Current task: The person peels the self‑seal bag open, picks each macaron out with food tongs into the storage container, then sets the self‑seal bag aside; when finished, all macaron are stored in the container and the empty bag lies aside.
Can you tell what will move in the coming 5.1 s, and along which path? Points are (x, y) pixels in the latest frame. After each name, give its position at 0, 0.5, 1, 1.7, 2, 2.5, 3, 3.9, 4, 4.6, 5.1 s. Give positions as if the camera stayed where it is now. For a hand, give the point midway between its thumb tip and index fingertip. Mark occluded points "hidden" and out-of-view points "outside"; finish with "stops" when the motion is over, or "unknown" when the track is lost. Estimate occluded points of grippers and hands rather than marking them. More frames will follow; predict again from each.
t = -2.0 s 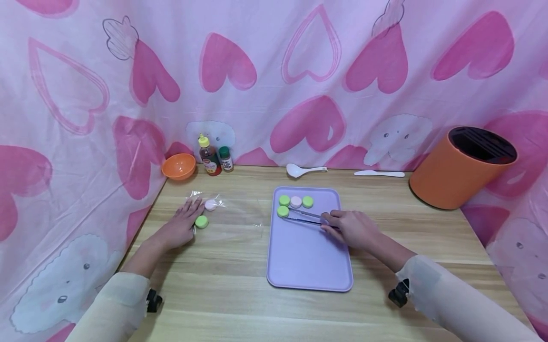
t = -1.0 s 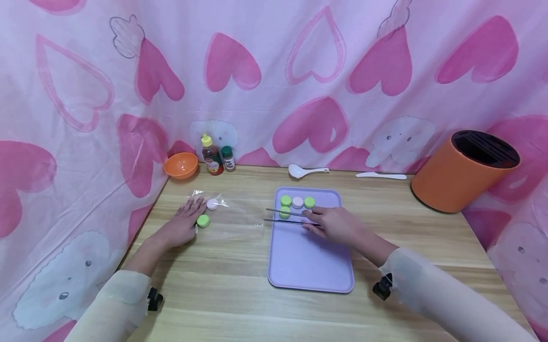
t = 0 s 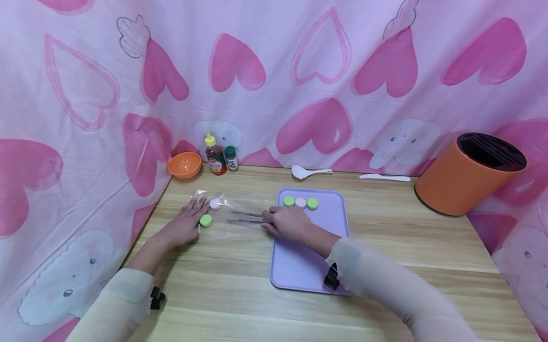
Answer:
metal food tongs: (254, 219) (241, 210) (238, 210) (248, 209) (256, 207) (276, 207) (299, 209) (327, 217) stops
pink macaron: (215, 203) (215, 203) (215, 203) (222, 202) (230, 199) (249, 199) (270, 199) (298, 208) (299, 210) stops
right hand: (265, 225) (253, 217) (250, 218) (258, 216) (267, 212) (288, 213) (310, 215) (338, 224) stops

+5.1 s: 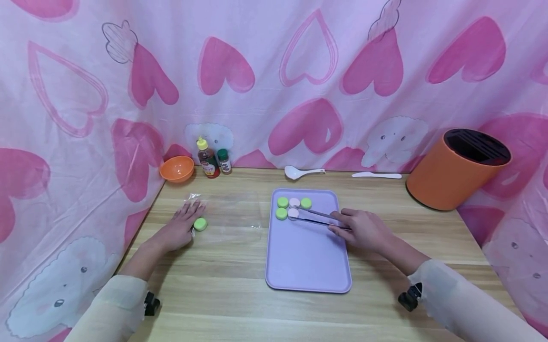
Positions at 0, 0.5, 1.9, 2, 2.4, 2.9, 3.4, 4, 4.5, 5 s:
metal food tongs: (319, 219) (293, 216) (229, 223) (228, 222) (226, 223) (226, 223) (238, 220) (266, 214) (288, 211) (313, 210)
green macaron: (200, 224) (200, 224) (200, 224) (200, 224) (200, 224) (200, 223) (211, 220) (238, 211) (258, 207) (283, 203)
right hand: (331, 226) (303, 222) (243, 227) (243, 227) (239, 227) (240, 229) (251, 225) (277, 220) (299, 217) (324, 216)

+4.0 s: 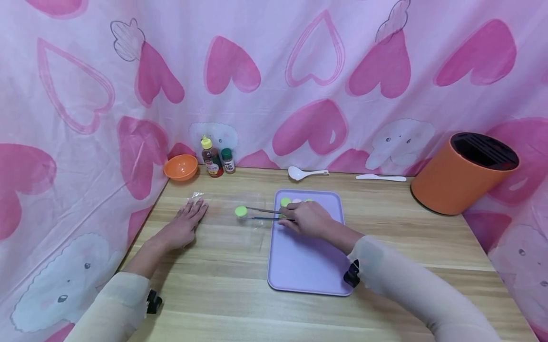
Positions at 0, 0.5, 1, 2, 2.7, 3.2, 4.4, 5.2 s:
metal food tongs: (269, 215) (291, 212) (317, 211) (337, 219) (336, 222) (336, 222) (371, 221) (387, 222)
green macaron: (241, 211) (261, 207) (287, 204) (308, 211) stops
right hand: (280, 221) (302, 218) (327, 218) (350, 227) (349, 232) (350, 232) (384, 233) (398, 241)

